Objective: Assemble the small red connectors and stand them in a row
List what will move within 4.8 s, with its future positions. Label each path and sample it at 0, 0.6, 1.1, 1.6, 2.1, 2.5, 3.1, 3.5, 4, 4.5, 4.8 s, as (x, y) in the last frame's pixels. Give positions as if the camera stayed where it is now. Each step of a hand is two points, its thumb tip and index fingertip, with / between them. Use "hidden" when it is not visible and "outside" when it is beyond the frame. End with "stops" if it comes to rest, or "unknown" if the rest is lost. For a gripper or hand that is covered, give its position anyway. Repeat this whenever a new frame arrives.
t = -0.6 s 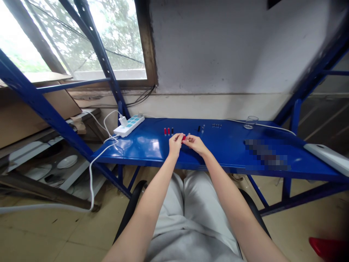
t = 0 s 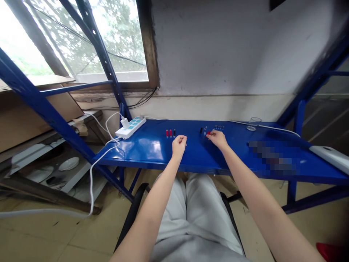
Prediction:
red connector cap: (209, 135) (203, 133) stops
black connector cap: (174, 132) (174, 132) (174, 132) (174, 132) (174, 132) (174, 132) (174, 132) (174, 132) (175, 134) (183, 134) (193, 137)
left hand: (186, 137)/(187, 139) (188, 138)/(188, 140) (188, 139)/(189, 140) (188, 139)/(189, 141) (188, 139)/(189, 141) (188, 139)/(189, 141) (174, 134)/(177, 137) (166, 135)/(170, 137) (167, 136)/(171, 138) (177, 132)/(176, 132) (182, 133)/(183, 133)
right hand: (207, 136)/(209, 137) (202, 134)/(203, 135) (201, 134)/(202, 135) (206, 136)/(206, 137) (204, 136)/(206, 136) (204, 136)/(206, 136) (204, 136)/(202, 137) (178, 139)/(178, 136) (173, 137)/(175, 136) (180, 136)/(181, 135) (190, 136)/(188, 134)

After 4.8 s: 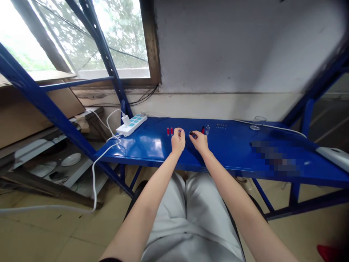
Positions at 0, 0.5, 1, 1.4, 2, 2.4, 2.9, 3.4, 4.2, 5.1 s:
left hand: (183, 131)/(183, 131) (190, 136)/(189, 133) (185, 135)/(186, 133) (188, 136)/(188, 134) (189, 137)/(189, 136) (188, 135)/(188, 136) (186, 135)/(187, 135) (185, 133)/(186, 139) (187, 133)/(188, 134) (183, 132)/(185, 142)
right hand: (190, 134)/(189, 132) (193, 136)/(191, 134) (197, 132)/(193, 135) (196, 131)/(198, 140) (197, 130)/(199, 140) (197, 130)/(197, 140) (196, 131)/(195, 139) (193, 131)/(194, 140) (196, 131)/(196, 139) (193, 132)/(193, 141)

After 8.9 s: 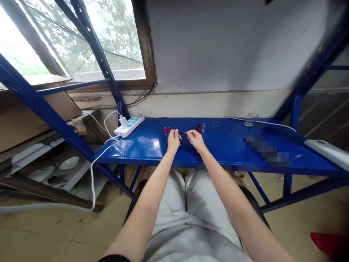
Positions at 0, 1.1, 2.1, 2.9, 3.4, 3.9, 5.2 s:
black connector cap: (181, 133) (185, 138) (199, 135) (200, 133) stops
small clear tube: (186, 132) (184, 133) hidden hidden hidden (204, 133) (205, 133)
left hand: (177, 130)/(179, 134) (183, 133)/(183, 135) (181, 135)/(183, 137) stops
right hand: (188, 132)/(187, 135) (184, 138)/(183, 138) (197, 136)/(197, 137) (200, 134)/(201, 135) (199, 134)/(201, 135) (203, 135)/(204, 136) (204, 136)/(207, 136)

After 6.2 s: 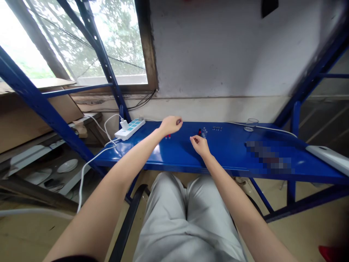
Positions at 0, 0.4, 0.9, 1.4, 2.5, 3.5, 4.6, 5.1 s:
red connector cap: (170, 136) (170, 136) (170, 133) (179, 132) (188, 140) (185, 139) (188, 143) (188, 142)
small clear tube: (170, 138) (170, 138) (170, 138) (181, 136) hidden (191, 137) hidden hidden
left hand: (181, 125)/(182, 125) (169, 133)/(172, 129) (169, 134)/(171, 133) (179, 130)/(178, 131) (187, 141)/(186, 139) (183, 136)/(183, 138) (188, 140)/(187, 141) (185, 139)/(184, 139)
right hand: (191, 137)/(191, 142) (191, 138)/(191, 143) (191, 138)/(190, 143) (191, 138)/(191, 143) (192, 137)/(195, 143) (197, 135)/(199, 142) (185, 145)/(186, 146) (186, 144)/(186, 144)

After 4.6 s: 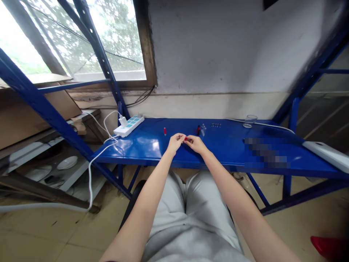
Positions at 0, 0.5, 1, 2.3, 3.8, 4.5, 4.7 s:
red connector cap: (187, 139) (187, 138) (201, 136) stops
left hand: (186, 136)/(185, 137) (183, 135)/(183, 136) (180, 135)/(181, 135) (182, 136)/(182, 137) (182, 136)/(182, 137) (182, 135)/(182, 137) (183, 132)/(182, 130)
right hand: (184, 141)/(185, 142) (185, 140)/(185, 140) (199, 138)/(200, 140) (204, 138)/(203, 138) (204, 135)/(206, 136) (196, 133)/(195, 135) (195, 134)/(194, 136)

